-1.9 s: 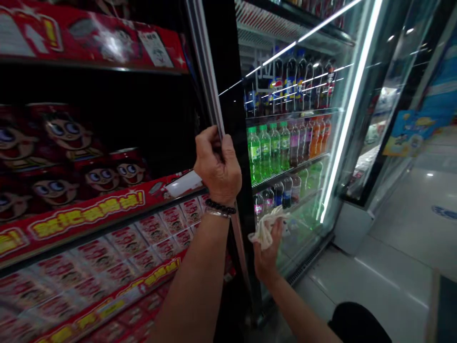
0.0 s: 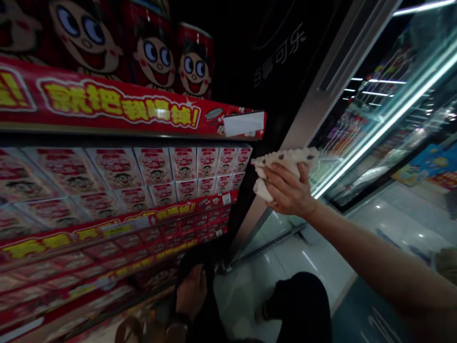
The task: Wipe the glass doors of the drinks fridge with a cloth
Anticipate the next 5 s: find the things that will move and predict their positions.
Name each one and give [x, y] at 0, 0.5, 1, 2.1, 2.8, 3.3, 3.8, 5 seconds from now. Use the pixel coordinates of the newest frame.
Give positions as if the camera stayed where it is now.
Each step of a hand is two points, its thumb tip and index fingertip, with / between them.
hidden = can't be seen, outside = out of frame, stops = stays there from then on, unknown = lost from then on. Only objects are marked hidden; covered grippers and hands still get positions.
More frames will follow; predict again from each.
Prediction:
white spotted cloth: [280, 169] [236, 246] [238, 251] hidden outside [358, 32] hidden outside
left hand: [201, 272]/[203, 267] [203, 271]/[205, 269] [211, 270]/[212, 269] [276, 165]/[291, 140] [280, 163]/[297, 137] [276, 181]/[284, 162] [342, 93]/[354, 39] [358, 71]/[350, 53]
right hand: [263, 200]/[264, 185] [236, 259]/[232, 252] [238, 263]/[232, 259] unknown

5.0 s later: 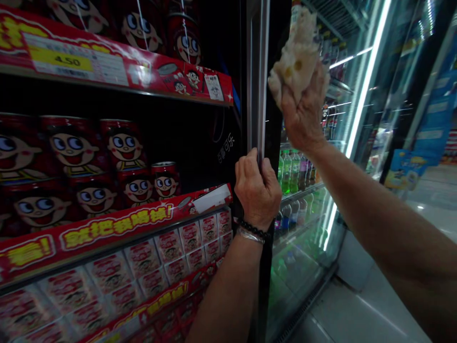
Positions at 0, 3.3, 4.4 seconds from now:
white spotted cloth: [296, 59] [345, 135] hidden
right hand: [278, 106]/[286, 63] [343, 130]/[344, 128] unknown

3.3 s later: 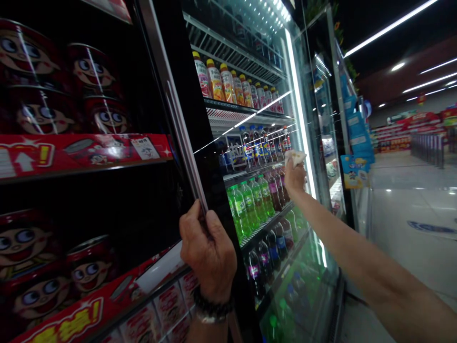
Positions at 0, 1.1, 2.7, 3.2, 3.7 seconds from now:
white spotted cloth: [295, 159] hidden [245, 242] hidden hidden

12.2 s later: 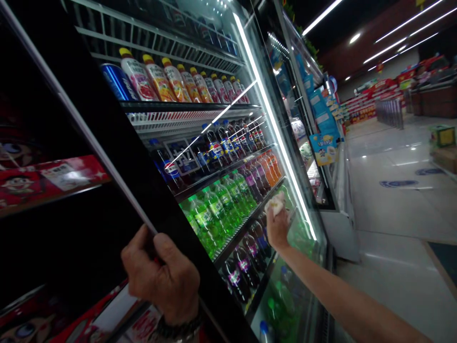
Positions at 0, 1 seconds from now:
white spotted cloth: [276, 204] [241, 163]
right hand: [267, 212]/[279, 197] [233, 174]/[243, 154]

